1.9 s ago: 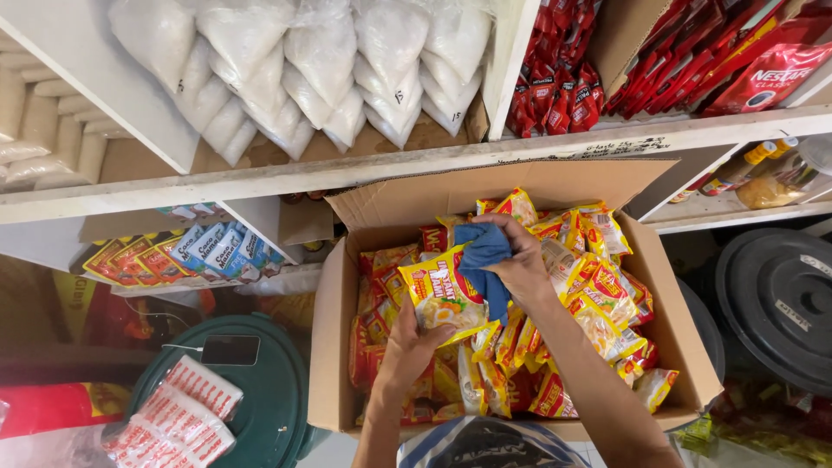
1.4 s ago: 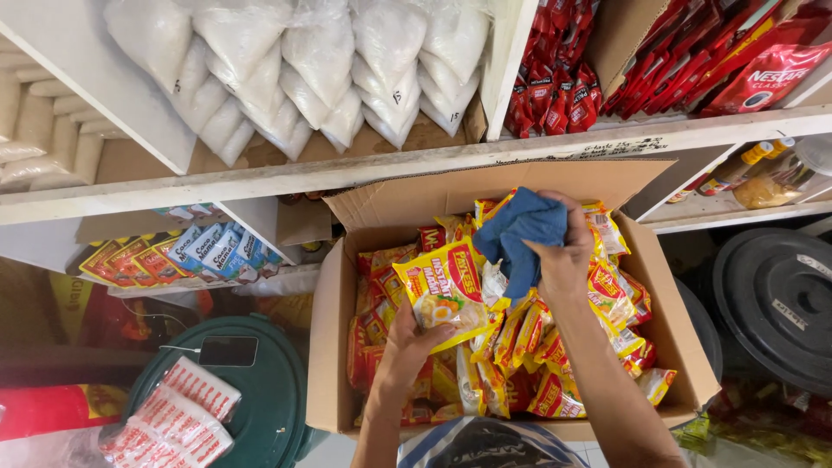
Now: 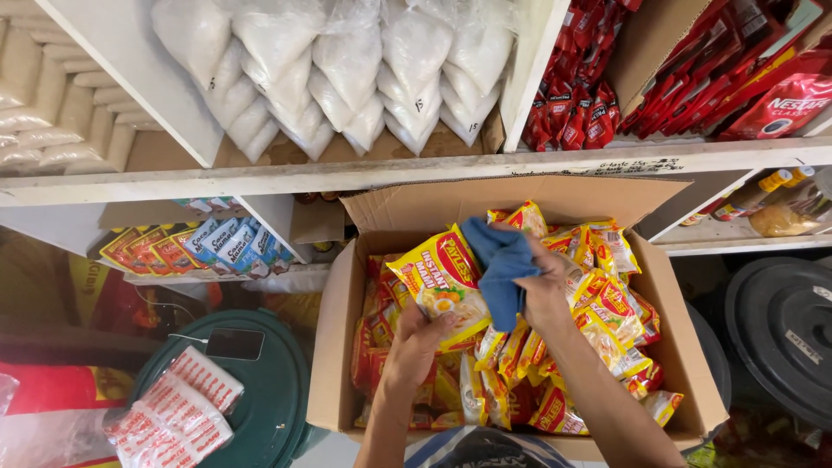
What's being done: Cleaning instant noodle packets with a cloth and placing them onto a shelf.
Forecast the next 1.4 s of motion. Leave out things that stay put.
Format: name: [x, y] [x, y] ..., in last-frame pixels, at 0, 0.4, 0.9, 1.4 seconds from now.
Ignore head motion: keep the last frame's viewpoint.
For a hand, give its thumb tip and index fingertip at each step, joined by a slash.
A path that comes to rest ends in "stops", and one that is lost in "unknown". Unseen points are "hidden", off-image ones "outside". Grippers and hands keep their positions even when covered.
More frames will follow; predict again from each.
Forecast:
blue cloth: [502, 266] [446, 299] [443, 303] [463, 302]
yellow instant noodle packet: [439, 282] [428, 265] [427, 278] [422, 279]
left hand: [450, 321]/[448, 297] [454, 324]/[448, 294] [447, 331]/[438, 290] [432, 312]/[411, 279]
right hand: [502, 273]/[497, 229] [468, 336]/[442, 288] [442, 331]/[426, 293] [455, 307]/[461, 263]

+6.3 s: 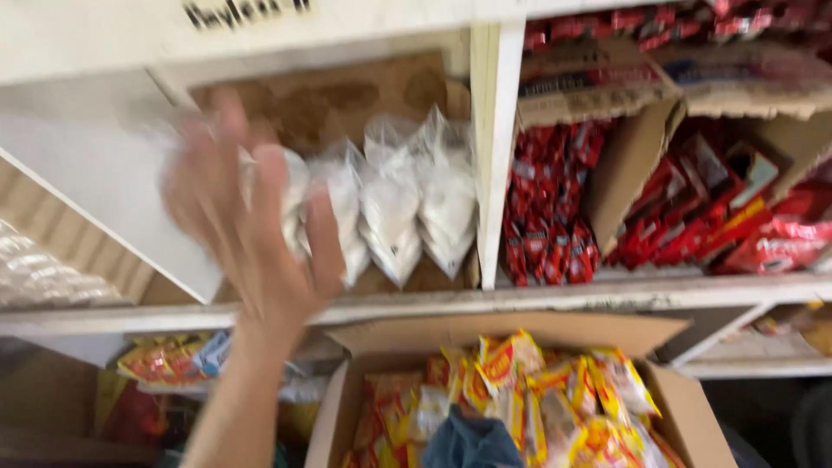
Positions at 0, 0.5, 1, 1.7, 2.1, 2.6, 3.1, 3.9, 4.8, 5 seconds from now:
blue cloth: hidden hidden outside outside outside outside [467, 434] [432, 467] outside outside
yellow instant noodle packet: [426, 413] [426, 413] [426, 413] [418, 404] [377, 433] outside outside [348, 453] [337, 450] [344, 461]
left hand: [323, 174]/[281, 146] outside/[405, 453] [393, 432]/[389, 414] [414, 406]/[411, 407] [380, 428]/[378, 432] outside outside/[407, 465] [367, 430]/[382, 408] [360, 429]/[387, 405] [367, 435]/[389, 399]

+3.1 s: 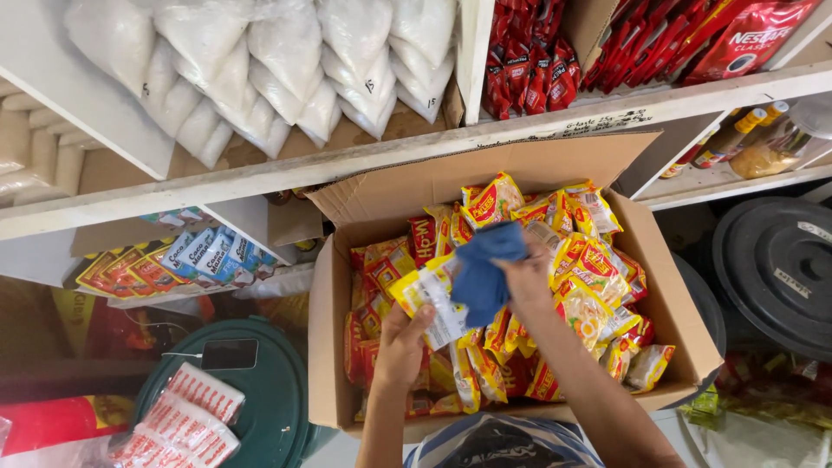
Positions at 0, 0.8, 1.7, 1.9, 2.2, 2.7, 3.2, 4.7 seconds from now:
blue cloth: [486, 269] [465, 294] [456, 344] [476, 297] [412, 310] [479, 279] [422, 330] [421, 307]
yellow instant noodle packet: [433, 302] [406, 266] [383, 278] [393, 286] [381, 269] [416, 300] [383, 267] [396, 265]
left hand: [429, 314]/[432, 305] [387, 283]/[395, 265] [375, 287]/[396, 266] [384, 290]/[397, 260] [376, 274]/[425, 257] [376, 294]/[421, 277] [360, 279]/[427, 267] [390, 300]/[420, 280]
right hand: [483, 257]/[488, 234] [473, 320]/[487, 243] [444, 357]/[441, 312] [461, 324]/[483, 256] [412, 331]/[401, 273] [485, 276]/[464, 245] [405, 365]/[384, 328] [416, 337]/[403, 273]

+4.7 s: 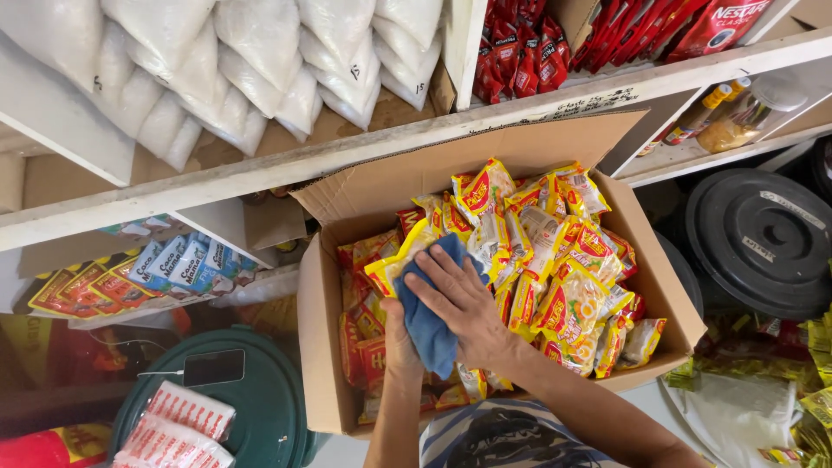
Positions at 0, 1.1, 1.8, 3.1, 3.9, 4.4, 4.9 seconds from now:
blue cloth: [433, 306] [449, 286] [479, 268] [495, 294] [522, 235] [461, 294] [465, 296]
yellow instant noodle packet: [404, 264] [416, 296] [433, 306] [433, 277] [447, 288] [414, 275] [417, 260]
left hand: [389, 299]/[417, 275] [395, 299]/[426, 268] [386, 304]/[422, 283] [411, 276]/[433, 264] [422, 281]/[446, 276] [392, 271]/[421, 256] [395, 279]/[430, 260]
right hand: [430, 338]/[409, 271] [457, 273]/[428, 230] [467, 257]/[444, 243] [493, 274]/[472, 254] [522, 217]/[521, 185] [452, 322]/[441, 297] [455, 327]/[462, 272]

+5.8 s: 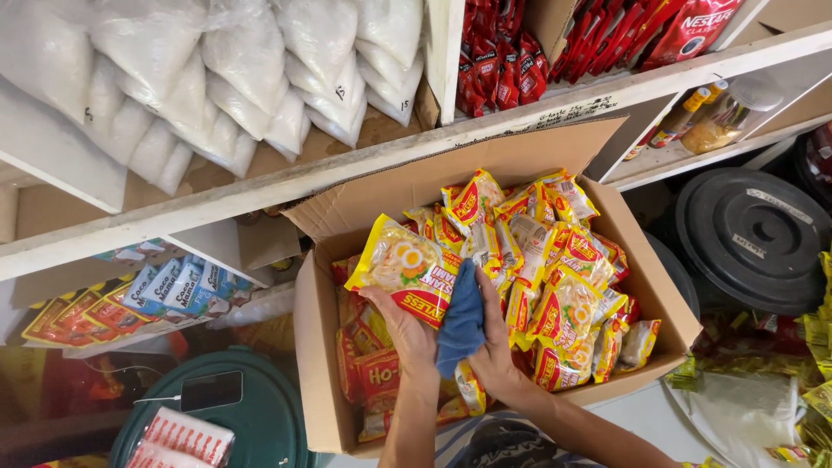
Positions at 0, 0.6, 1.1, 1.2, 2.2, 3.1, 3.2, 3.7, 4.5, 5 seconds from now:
blue cloth: [460, 319] [496, 280] [458, 264] [456, 265] [481, 293] [436, 287] [441, 273] [443, 269] [433, 302] [443, 288]
yellow instant noodle packet: [407, 270] [419, 260] [427, 271] [425, 271] [427, 273] [414, 297] [416, 297] [417, 300] [420, 262] [409, 273]
left hand: [365, 296]/[393, 260] [460, 304]/[408, 257] [468, 321]/[429, 271] [468, 320]/[431, 273] [448, 311]/[415, 262] [425, 306]/[389, 268] [424, 306]/[391, 269] [422, 310]/[392, 272] [370, 291]/[372, 269] [364, 298]/[372, 273]
right hand: [457, 326]/[480, 274] [491, 292]/[519, 234] [469, 272]/[434, 222] [460, 273]/[436, 220] [483, 275]/[471, 243] [431, 315]/[414, 283] [434, 311]/[411, 277] [437, 299]/[408, 270] [420, 347]/[398, 313] [434, 321]/[429, 268]

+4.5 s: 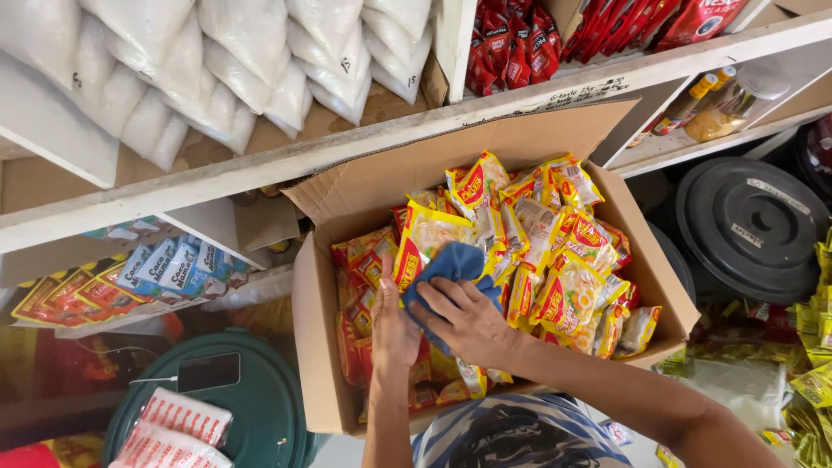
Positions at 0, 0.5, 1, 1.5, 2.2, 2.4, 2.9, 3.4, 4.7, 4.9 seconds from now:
blue cloth: [449, 289] [460, 275] [464, 290] [451, 303] [439, 272] [434, 278] [468, 286] [420, 290] [447, 293] [420, 312]
yellow instant noodle packet: [433, 247] [422, 258] [421, 256] [414, 263] [408, 286] [398, 274] [392, 272] [389, 258] [399, 276] [383, 256]
left hand: [381, 274]/[383, 252] [376, 281]/[383, 256] [391, 291]/[386, 260] [407, 278]/[409, 252] [399, 292]/[420, 270] [380, 283]/[412, 261] [333, 278]/[376, 247] [359, 295]/[398, 269] [358, 279]/[395, 253] [353, 281]/[389, 255]
right hand: [435, 334]/[411, 298] [450, 308]/[445, 254] [461, 274]/[460, 235] [451, 314]/[444, 259] [439, 284]/[420, 229] [433, 296]/[424, 240] [458, 302]/[455, 266] [424, 329]/[408, 278] [450, 303]/[437, 249] [416, 358]/[405, 303]

